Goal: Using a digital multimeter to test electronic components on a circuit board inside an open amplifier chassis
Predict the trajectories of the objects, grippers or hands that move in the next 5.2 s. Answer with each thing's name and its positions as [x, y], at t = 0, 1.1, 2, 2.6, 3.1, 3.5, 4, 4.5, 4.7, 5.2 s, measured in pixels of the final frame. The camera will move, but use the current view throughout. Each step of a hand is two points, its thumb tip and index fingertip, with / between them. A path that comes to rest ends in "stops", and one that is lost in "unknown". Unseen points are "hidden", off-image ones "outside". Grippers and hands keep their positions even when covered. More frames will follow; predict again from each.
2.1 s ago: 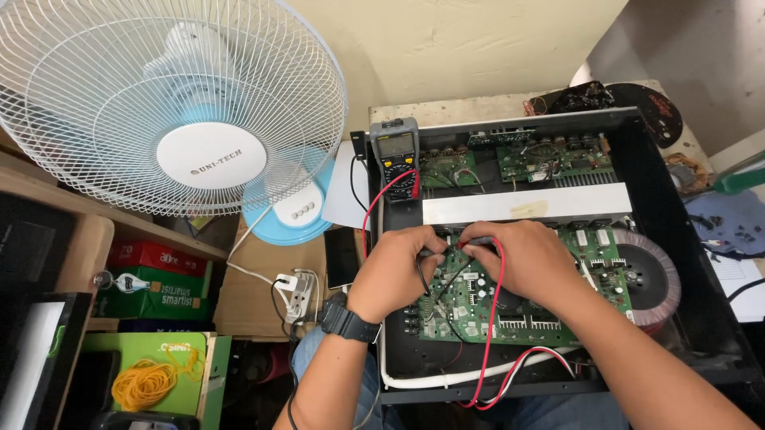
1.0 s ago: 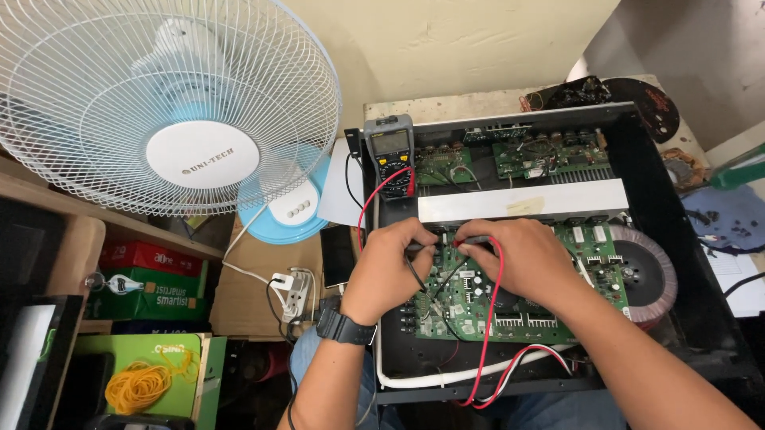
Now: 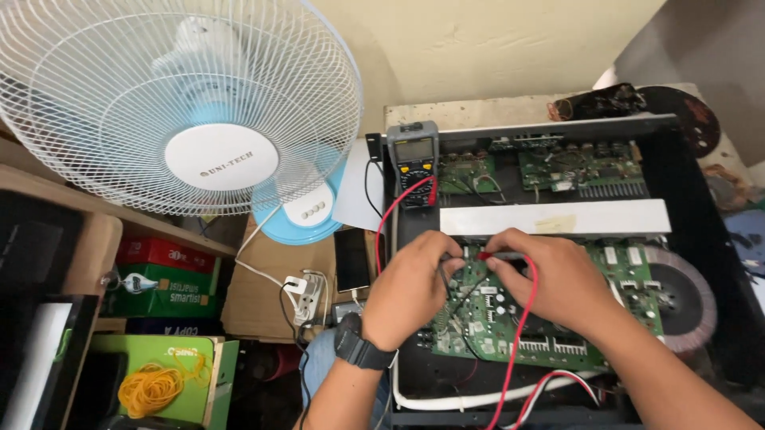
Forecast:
left hand: [460, 263]/[458, 257] [441, 272]/[460, 264] [451, 267]/[459, 266] [462, 270]/[459, 267] [459, 259]/[457, 256] [453, 254]/[449, 256] [447, 258]/[448, 253] [438, 265]/[446, 260] [430, 274]/[449, 263] [437, 272]/[455, 265]

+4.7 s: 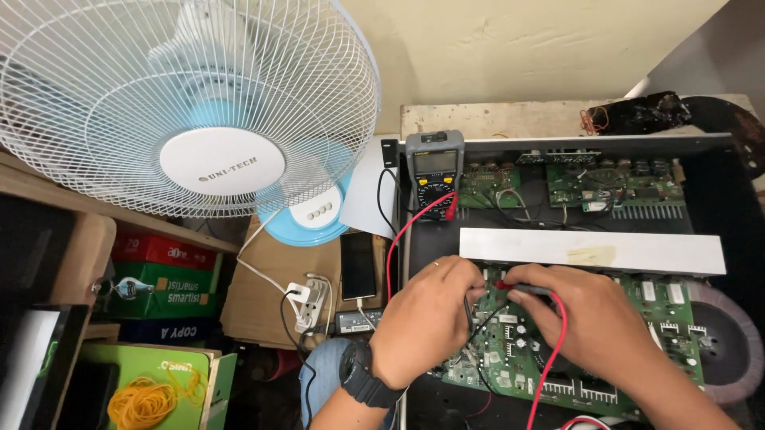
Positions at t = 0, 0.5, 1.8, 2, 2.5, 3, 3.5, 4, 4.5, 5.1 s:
left hand: [447, 304]/[470, 294] [455, 302]/[476, 295] [454, 305]/[477, 295] [453, 305]/[476, 295] [454, 305]/[477, 296] [454, 304]/[476, 297] [480, 297]/[484, 280] [480, 301]/[486, 292] stops

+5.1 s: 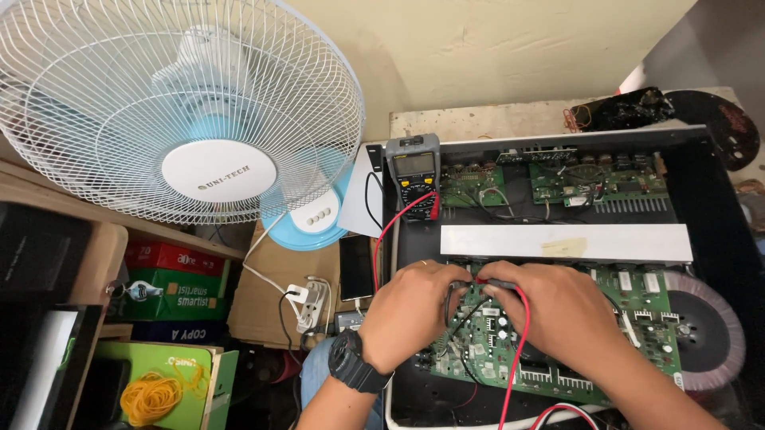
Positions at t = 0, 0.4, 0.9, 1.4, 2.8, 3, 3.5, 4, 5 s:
multimeter probe with red lead: [500, 283] [498, 282] [498, 283] [499, 284] [499, 282] [499, 281] [518, 281] [533, 280] [517, 295]
multimeter probe with black lead: [458, 284] [460, 287] [460, 286] [459, 288] [394, 257] [413, 259] [411, 258] [419, 256] [453, 274]
left hand: [457, 291]/[466, 280] [455, 294]/[467, 283] [453, 296]/[467, 285] [452, 298]/[467, 286] [415, 256]/[418, 259] [427, 262]/[429, 261] [427, 261]/[432, 260] [430, 260]/[436, 254] [459, 279]/[470, 266]
right hand: [491, 294]/[485, 277] [491, 293]/[484, 276] [492, 292]/[484, 278] [491, 290]/[481, 279] [486, 293]/[480, 282] [488, 293]/[482, 281] [503, 288]/[497, 280] [512, 280]/[502, 271] [512, 301]/[500, 293]

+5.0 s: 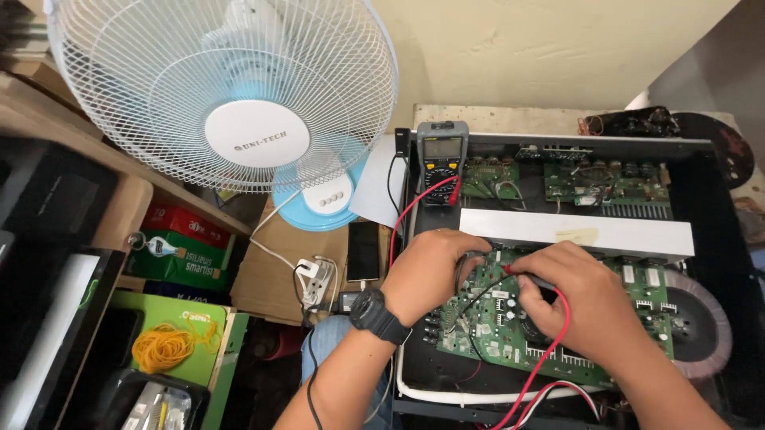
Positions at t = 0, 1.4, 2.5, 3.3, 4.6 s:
multimeter probe with red lead: [531, 277] [523, 279] [512, 279] [512, 278] [515, 287]
right hand: [526, 282]/[515, 274] [515, 282]/[512, 274] [508, 289]/[501, 272] [513, 289]/[500, 272] [515, 293]/[519, 289]

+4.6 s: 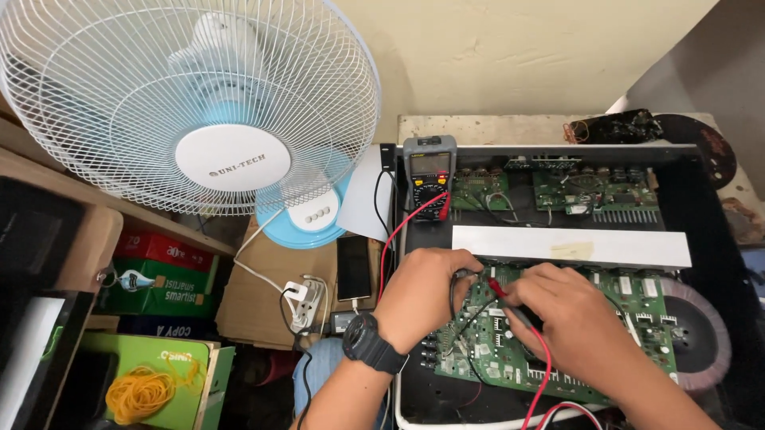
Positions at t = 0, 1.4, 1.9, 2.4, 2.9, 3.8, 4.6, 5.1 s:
multimeter probe with red lead: [512, 306] [512, 303] [519, 283] [508, 278] stops
right hand: [512, 312]/[516, 308] [510, 310]/[512, 305] [516, 290]/[512, 275] [505, 282]/[502, 271] stops

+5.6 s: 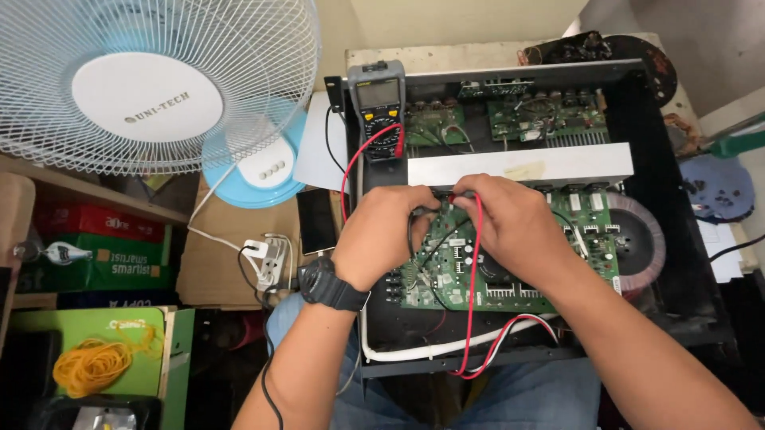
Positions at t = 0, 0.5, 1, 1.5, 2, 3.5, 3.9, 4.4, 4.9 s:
multimeter probe with black lead: [423, 211] [423, 211] [423, 211] [423, 211] [423, 212] [399, 196] [404, 192] [403, 193] [394, 201]
left hand: [421, 217]/[435, 208] [418, 217]/[436, 208] [419, 218]/[435, 210] [419, 217]/[434, 211] [419, 217]/[436, 210] [416, 195]/[418, 188] [418, 195]/[411, 192] [412, 195]/[413, 193] [396, 205]/[397, 203]

